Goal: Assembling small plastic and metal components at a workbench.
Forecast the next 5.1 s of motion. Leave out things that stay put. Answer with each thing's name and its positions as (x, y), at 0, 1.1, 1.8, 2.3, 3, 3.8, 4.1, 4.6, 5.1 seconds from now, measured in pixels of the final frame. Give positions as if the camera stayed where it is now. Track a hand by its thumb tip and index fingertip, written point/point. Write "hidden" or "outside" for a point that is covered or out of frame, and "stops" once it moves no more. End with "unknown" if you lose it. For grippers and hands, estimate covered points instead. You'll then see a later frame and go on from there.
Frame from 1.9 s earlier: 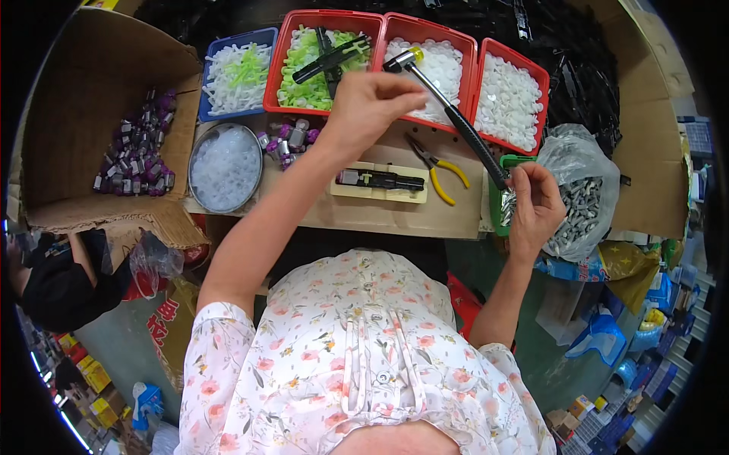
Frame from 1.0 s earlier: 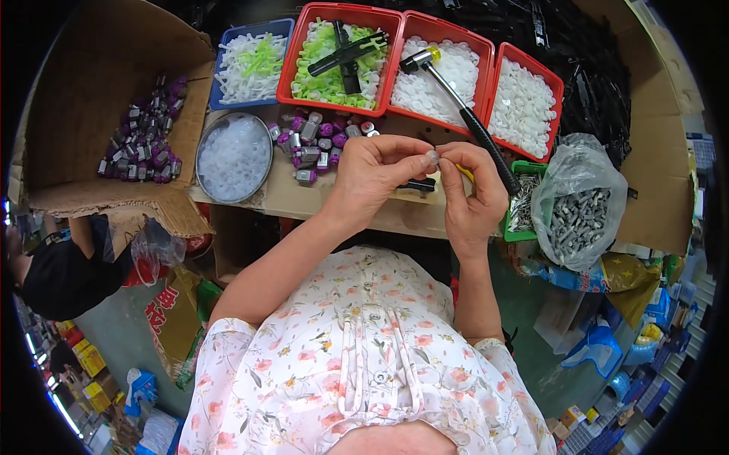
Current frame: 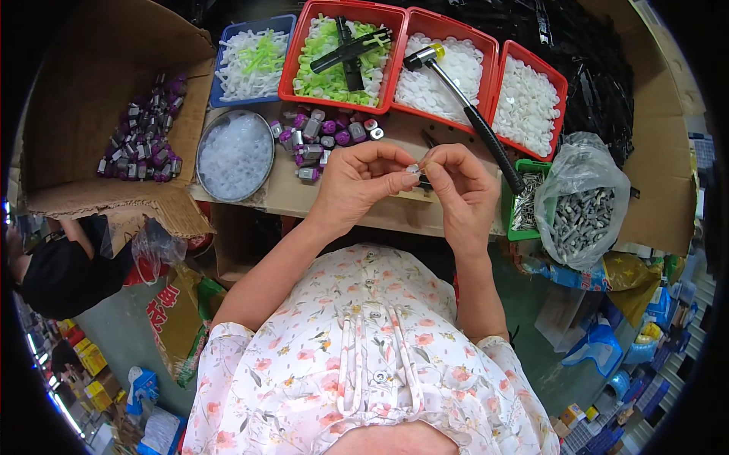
small translucent white plastic gear: (412, 171) (397, 178) (396, 179) (392, 183) (387, 176) hidden hidden hidden hidden
thin metal axle pin: (418, 172) hidden (397, 175) hidden hidden hidden hidden hidden hidden
left hand: (408, 178)/(409, 161) (401, 187)/(399, 171) (394, 188)/(396, 169) (390, 195)/(390, 169) (376, 204)/(385, 185) (370, 203)/(388, 184) (374, 207)/(384, 187) (473, 86)/(487, 82) (466, 76)/(476, 69)
right hand: (429, 164)/(430, 164) (405, 177)/(409, 174) (406, 186)/(407, 178) (402, 184)/(404, 176) (400, 181)/(400, 174) (404, 179)/(408, 174) (502, 177)/(502, 172) (487, 174)/(488, 174) (496, 160)/(492, 163)

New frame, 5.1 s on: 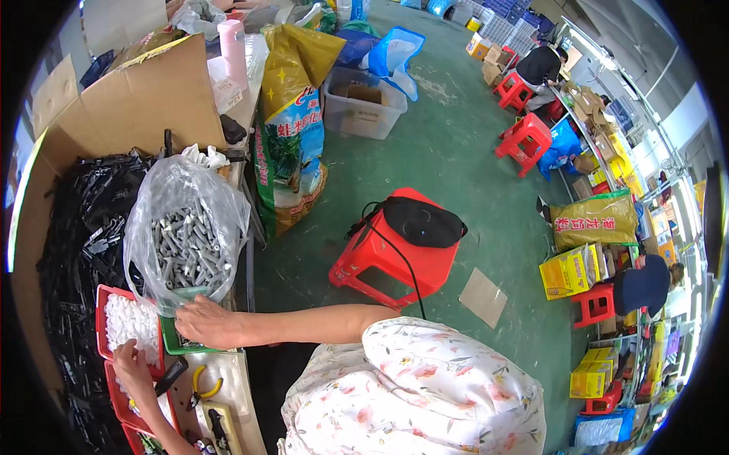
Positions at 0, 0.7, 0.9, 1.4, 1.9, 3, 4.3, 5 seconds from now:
small white plastic gear: hidden hidden hidden hidden (208, 416) (221, 425) (226, 432) (228, 434)
thin metal axle pin: hidden hidden hidden hidden (204, 426) (215, 427) (221, 435) (223, 437)
left hand: (140, 355)/(132, 349) (143, 358)/(137, 358) (136, 355)/(131, 357) (167, 409)/(172, 404) (200, 424)/(204, 420) (209, 431)/(212, 423) (232, 433)/(218, 434) (238, 434)/(220, 438)
right hand: (187, 334)/(192, 331) (192, 339)/(187, 334) (191, 340)/(187, 335) (183, 371)/(182, 368) (210, 425)/(203, 423) (219, 420)/(210, 427) (224, 425)/(216, 432) (229, 429)/(222, 433)

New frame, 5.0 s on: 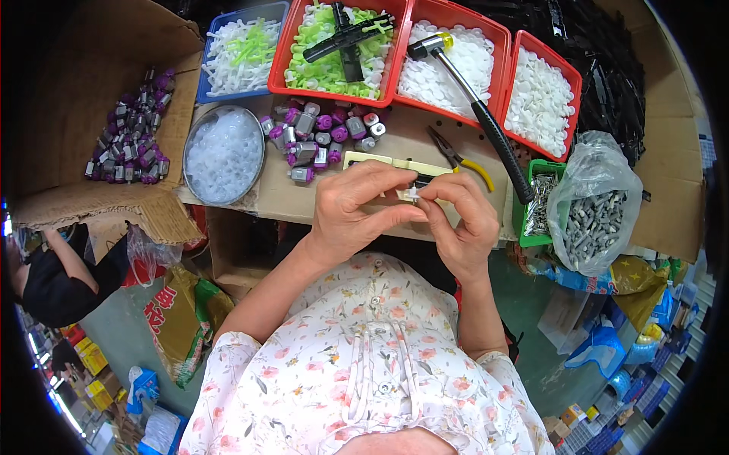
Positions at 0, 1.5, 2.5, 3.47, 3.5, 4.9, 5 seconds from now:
small white plastic gear: (411, 193) (401, 178) (385, 172) stops
thin metal axle pin: (412, 188) (401, 174) (391, 168) hidden hidden hidden hidden
right hand: (422, 201)/(425, 192) (415, 182)/(412, 168) (581, 207)/(585, 195) (600, 217)/(605, 208) stops

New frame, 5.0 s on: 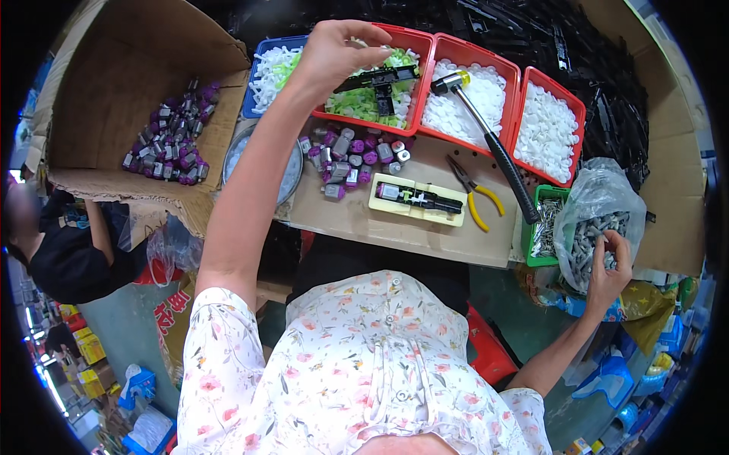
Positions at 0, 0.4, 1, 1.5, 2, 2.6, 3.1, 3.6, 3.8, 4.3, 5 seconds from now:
light green plastic piston rod: (360, 44) (416, 107) (404, 164) (281, 167) (318, 172) (385, 185) (398, 189) (410, 193) (415, 195) (426, 198) (423, 198)
gray plastic pump cylinder: hidden (442, 213) (414, 199) (421, 197) (398, 189) (415, 190) (414, 196) (425, 200) (433, 205) (446, 204) (447, 203)
left hand: (385, 54)/(384, 43) (423, 98)/(432, 63) (383, 163)/(385, 153) (276, 168)/(276, 168) (302, 175)/(301, 165) (370, 188)/(371, 176) (389, 192)/(393, 179) (405, 194)/(408, 184) (409, 200)/(416, 188) (412, 205)/(420, 191) (408, 218)/(418, 205)
right hand: (604, 242)/(608, 235) (464, 218)/(465, 199) (431, 199)/(430, 182) (434, 201)/(438, 185) (412, 196)/(413, 178) (429, 198)/(430, 182) (427, 203)/(425, 189) (430, 219)/(440, 198) (439, 225)/(448, 203) (459, 222)/(464, 202) (454, 220)/(459, 199)

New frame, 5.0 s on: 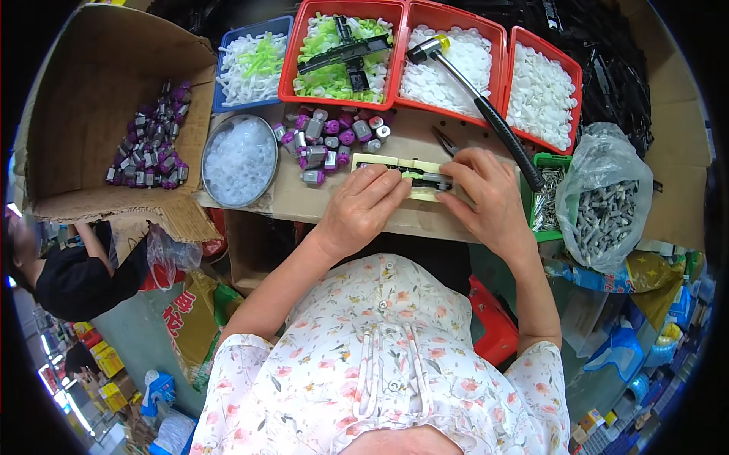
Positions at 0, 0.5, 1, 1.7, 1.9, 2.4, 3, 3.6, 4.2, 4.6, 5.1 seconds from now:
black plastic housing cover: hidden hidden hidden (536, 110) (464, 148) (422, 151) (395, 172) (408, 175) (423, 178) (412, 176) (417, 144)
right hand: (446, 197)/(449, 173) (459, 194)/(460, 175) (597, 104)/(599, 90) (536, 115)/(535, 90) (466, 154)/(453, 126) (444, 182)/(445, 141) (425, 188)/(417, 163) (423, 190)/(417, 166) (458, 167)/(462, 140) (434, 190)/(434, 169) (451, 165)/(454, 142)

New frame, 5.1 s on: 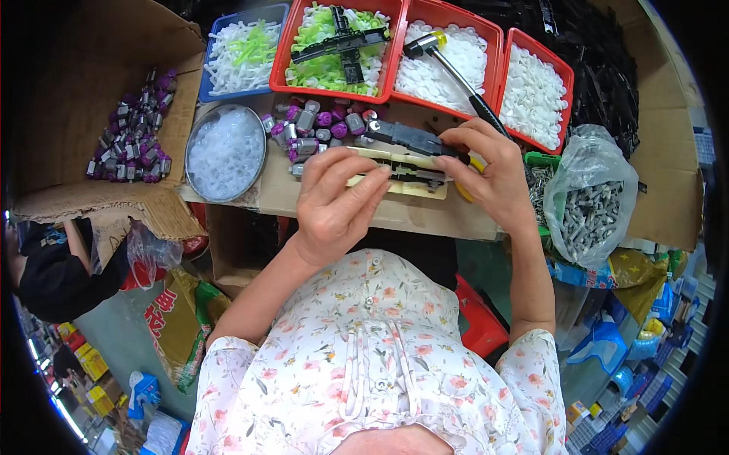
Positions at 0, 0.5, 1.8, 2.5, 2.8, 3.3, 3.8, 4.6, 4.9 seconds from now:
black plastic housing cover: (410, 139) (402, 174) (430, 158) (420, 167) (426, 163) (430, 161) (394, 170) (406, 174) (411, 173)
left hand: (379, 186)/(384, 171) (373, 190)/(379, 180) (394, 192)/(400, 179) (399, 182)/(403, 171) (400, 178)/(407, 167) (378, 175)/(384, 161) (340, 179)/(341, 168) (386, 185)/(391, 170) (390, 192)/(401, 175)
right hand: (444, 161)/(447, 138) (434, 191)/(439, 169) (446, 189)/(453, 170) (439, 196)/(447, 175) (443, 193)/(452, 171) (452, 186)/(462, 164) (422, 185)/(426, 164) stops

